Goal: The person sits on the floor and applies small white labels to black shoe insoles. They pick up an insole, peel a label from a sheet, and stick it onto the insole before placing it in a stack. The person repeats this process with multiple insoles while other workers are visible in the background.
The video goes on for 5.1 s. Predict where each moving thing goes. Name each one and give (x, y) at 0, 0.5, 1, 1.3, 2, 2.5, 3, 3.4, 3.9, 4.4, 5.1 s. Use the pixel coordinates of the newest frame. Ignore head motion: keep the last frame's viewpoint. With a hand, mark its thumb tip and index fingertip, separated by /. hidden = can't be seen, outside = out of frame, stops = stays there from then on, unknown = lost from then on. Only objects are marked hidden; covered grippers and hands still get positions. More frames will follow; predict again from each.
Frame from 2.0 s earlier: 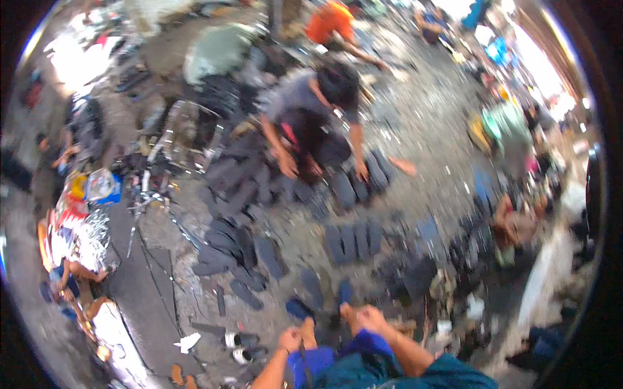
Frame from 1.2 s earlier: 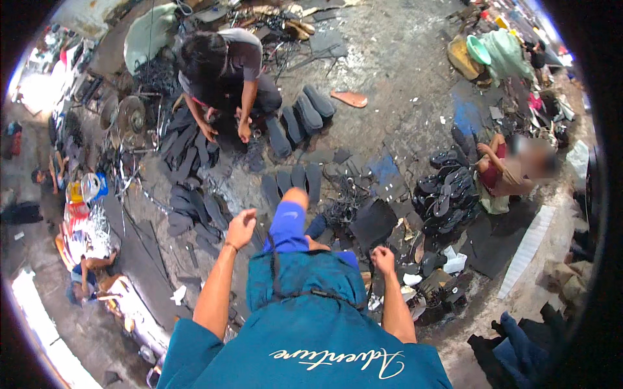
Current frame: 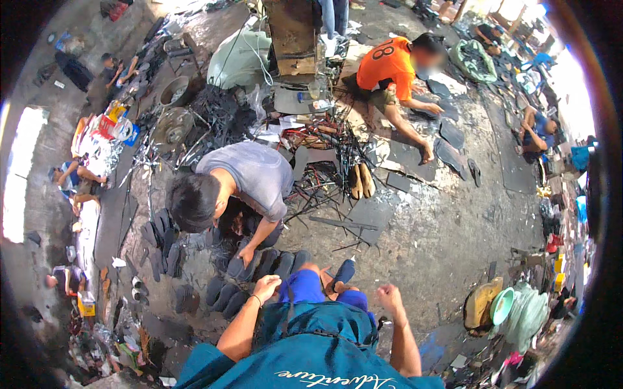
white label sheet: (291, 124) (291, 124) (291, 124) (291, 124) (271, 127) (283, 129) (288, 153) (286, 301) (220, 385) outside (125, 341)
left hand: (280, 281)/(279, 278) (304, 194)/(303, 192) (332, 175)/(331, 176) (340, 186)/(339, 187) (326, 166)/(326, 167) (320, 152)/(322, 156) (317, 168)/(317, 169) (325, 297)/(309, 294) (268, 383)/(267, 379) outside/(176, 388) (142, 346)/(147, 344)
right hand: (378, 291)/(380, 289) (344, 185)/(345, 185) (294, 143)/(297, 145) (285, 149)/(292, 151) (284, 139)/(288, 142) (311, 140)/(312, 144) (330, 145)/(330, 154) (308, 260)/(304, 257) (248, 347)/(251, 343) (162, 359)/(167, 357) (157, 344)/(160, 343)

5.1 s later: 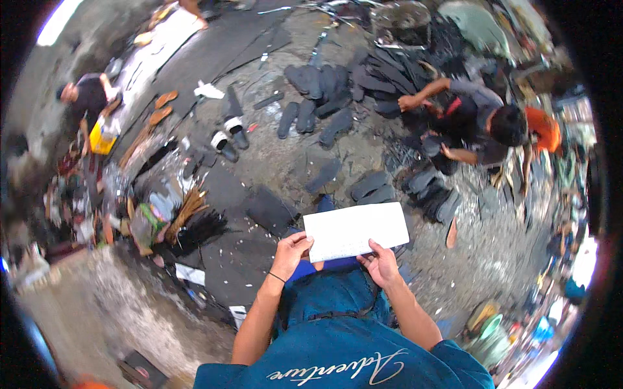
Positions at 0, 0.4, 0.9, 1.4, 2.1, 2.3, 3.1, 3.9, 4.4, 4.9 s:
white label sheet: (355, 231) (355, 183) (372, 168) (355, 187) (346, 181) (348, 181) (346, 176) (345, 174) (342, 174) (340, 175)
left hand: (311, 239)/(315, 235) (319, 168)/(323, 168) (347, 150)/(348, 153) (338, 170)/(339, 173) (333, 176)/(330, 178) (333, 175)/(330, 177) (329, 172)/(330, 172) stops
right hand: (373, 241)/(368, 238) (370, 202)/(367, 200) (377, 181)/(378, 180) (363, 198)/(364, 195) (333, 182)/(334, 182) (334, 181)/(336, 182) (330, 180)/(338, 179) (329, 181)/(337, 176) (332, 179)/(343, 176) (332, 179)/(344, 176)

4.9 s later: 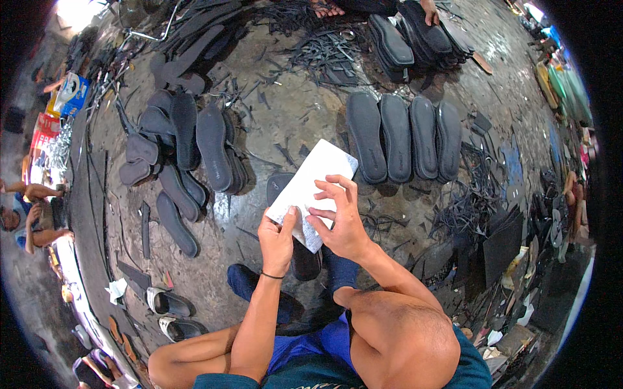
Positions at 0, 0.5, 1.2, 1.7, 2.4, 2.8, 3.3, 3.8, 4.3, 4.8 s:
white label sheet: (312, 190) (308, 176) (310, 178) (311, 166) (309, 170) (307, 168) (308, 184) (311, 188) (342, 204) (351, 232)
left hand: (292, 208)/(288, 204) (310, 223)/(287, 200) (321, 217)/(300, 194) (318, 215)/(295, 187) (323, 208)/(298, 182) (321, 211)/(302, 186) (306, 200)/(301, 197) (308, 206)/(301, 206) (373, 266)/(370, 241) (322, 209)/(281, 181)
right hand: (312, 216)/(317, 183) (315, 214)/(310, 187) (326, 213)/(336, 176) (324, 206)/(325, 179) (330, 203)/(338, 171) (332, 203)/(334, 171) (327, 207)/(331, 177) (326, 212)/(326, 172) (338, 195)/(354, 157) (290, 178)/(293, 155)

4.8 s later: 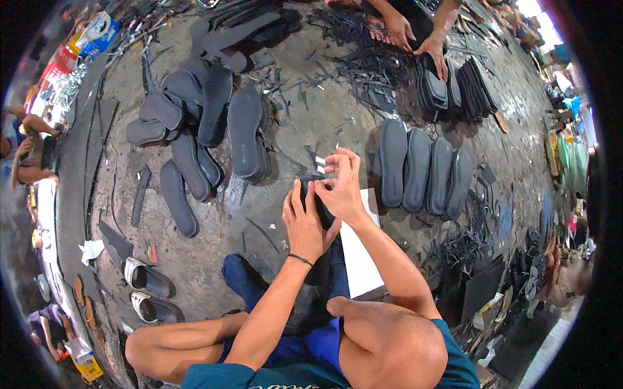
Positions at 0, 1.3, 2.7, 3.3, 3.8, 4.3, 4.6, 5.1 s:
white label sheet: (361, 248) (361, 248) (361, 248) (366, 229) (354, 193) (338, 205) (333, 208) (358, 215)
stack of black insoles: (313, 229) (313, 229) (277, 228) (270, 238) (275, 234) stops
left hand: (341, 219)/(310, 183) (293, 221)/(270, 198) (309, 227)/(275, 198) (287, 237)/(251, 211) (322, 223)/(319, 210) (321, 227)/(318, 217) (315, 222)/(314, 215) (348, 267)/(349, 247)
right hand: (318, 182)/(328, 160) (323, 182)/(334, 175) (344, 224)/(357, 218) (355, 234)/(358, 233) (387, 200)/(389, 193) (333, 230)/(337, 226) (333, 229)/(340, 217) (353, 210)/(363, 197)

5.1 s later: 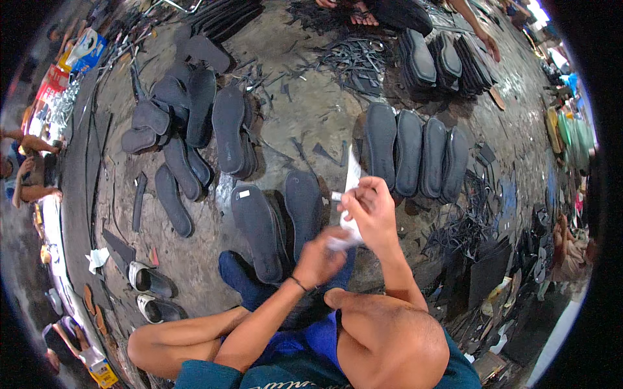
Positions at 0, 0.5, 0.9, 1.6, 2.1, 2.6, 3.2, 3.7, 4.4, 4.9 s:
white label sheet: (350, 202) (376, 211) stops
stack of black insoles: (260, 233) (260, 233) (278, 218) (253, 238) (191, 234) (199, 227) (205, 232) (140, 245) stops
black insole: (304, 212) (304, 212) (304, 212) (304, 212) (304, 212) (304, 212) (304, 212) (304, 212) (322, 139) (347, 130)
stack of black insoles: (233, 130) (233, 130) (233, 130) (233, 130) (233, 130) (233, 130) (233, 130) (233, 130) (233, 130) (220, 184)
black sandal with white strap: (152, 281) (152, 281) (152, 281) (152, 281) (152, 281) (151, 271) (145, 296) stops
left hand: (344, 257)/(344, 236) (324, 211)/(300, 177) (310, 211)/(273, 177) (238, 227)/(252, 222) (175, 242)/(137, 214) (176, 265)/(160, 257) (203, 254)/(182, 246) (134, 242)/(143, 239) (253, 134)/(234, 139) (254, 198)/(234, 185)
right hand: (342, 197)/(353, 183) (309, 174)/(322, 164) (338, 181)/(343, 179) (259, 247)/(291, 199) (234, 247)/(221, 199) (248, 240)/(238, 196) (250, 245)/(248, 201) (271, 196)/(293, 168) (307, 148)/(331, 107) (305, 177)/(312, 158)

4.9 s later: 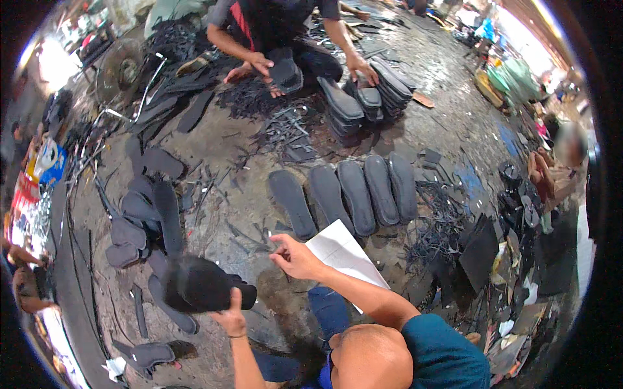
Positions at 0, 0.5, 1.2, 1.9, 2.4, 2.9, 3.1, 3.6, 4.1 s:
stack of black insoles: (204, 286) (255, 277) (265, 302) (265, 318) (244, 325) (228, 330) (216, 325) (271, 311) (268, 315)
left hand: (237, 288)/(216, 282) (265, 301)/(227, 293) (288, 318)/(256, 300) (291, 323)/(258, 292) (281, 328)/(250, 295) (279, 325)/(249, 296) (271, 318)/(238, 287) (288, 303)/(254, 291) (303, 294)/(272, 278)
right hand: (271, 258)/(271, 240) (300, 260)/(303, 250) (286, 316)/(273, 252) (298, 325)/(272, 282) (287, 327)/(258, 281) (290, 323)/(248, 302) (281, 310)/(254, 275) (291, 257)/(292, 262) (283, 269)/(292, 257)

